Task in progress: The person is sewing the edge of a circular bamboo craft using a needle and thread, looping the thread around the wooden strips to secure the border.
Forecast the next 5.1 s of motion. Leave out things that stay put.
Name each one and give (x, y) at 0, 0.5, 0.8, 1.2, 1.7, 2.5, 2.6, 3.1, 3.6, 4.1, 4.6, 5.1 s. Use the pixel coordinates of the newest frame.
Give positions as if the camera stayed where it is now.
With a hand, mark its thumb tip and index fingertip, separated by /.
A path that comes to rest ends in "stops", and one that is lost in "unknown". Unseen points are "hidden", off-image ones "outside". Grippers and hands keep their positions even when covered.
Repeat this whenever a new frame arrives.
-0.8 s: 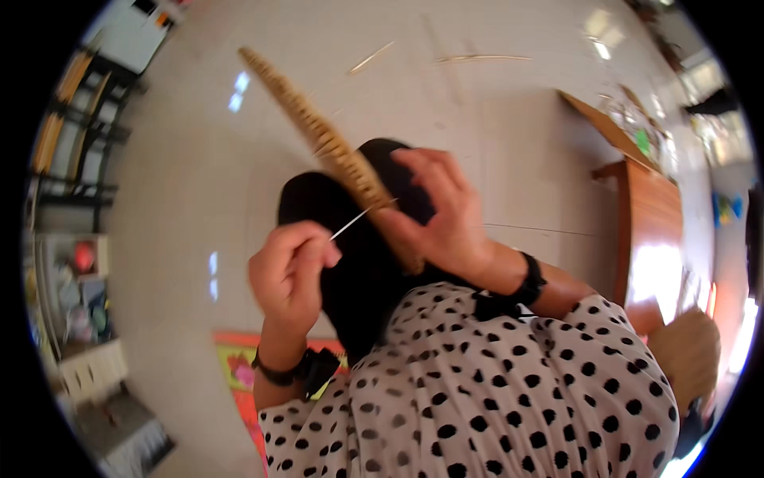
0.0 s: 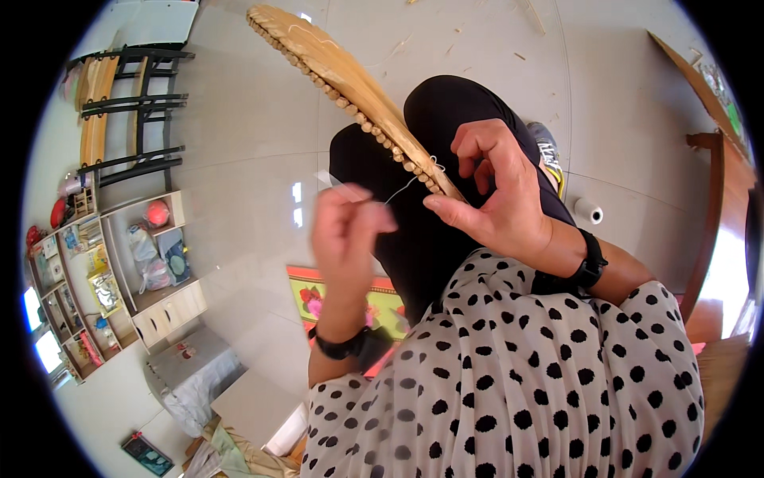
round bamboo craft: (352, 96) (350, 92) (347, 99) (377, 121) (381, 115) (389, 110) (390, 110) (391, 109) (390, 111) (389, 113) (384, 113) (332, 108)
sewing needle with white thread: (334, 188) (342, 224) (313, 231) (333, 152) (357, 145) (397, 174) (406, 177) (418, 172) (417, 173) (418, 174) (409, 177) (385, 200)
left hand: (367, 208)/(361, 196) (342, 226)/(346, 221) (334, 230)/(339, 233) (354, 176)/(364, 180) (371, 181)/(382, 183) (385, 202)/(384, 181) (391, 204)/(392, 182) (401, 197)/(401, 181) (402, 199)/(398, 181) (402, 199)/(399, 182) (387, 198)/(388, 186) (361, 221)/(368, 205)
right hand: (429, 204)/(459, 156) (420, 221)/(450, 186) (418, 214)/(442, 182) (433, 178)/(458, 176) (446, 162)/(463, 157) (456, 157)/(469, 142) (456, 157)/(469, 142) (456, 156)/(472, 147) (452, 158)/(472, 153) (451, 159)/(471, 153) (441, 167)/(457, 156) (413, 211)/(417, 173)

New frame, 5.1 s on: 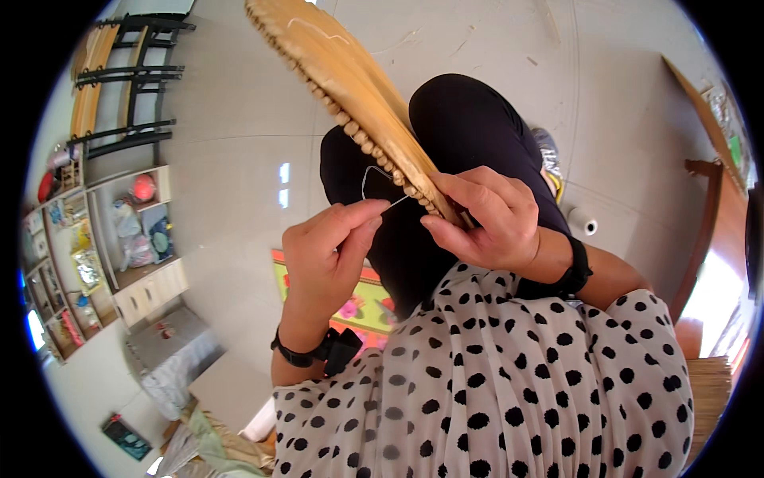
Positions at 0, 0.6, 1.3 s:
sewing needle with white thread: (398, 201) (387, 212) (397, 203)

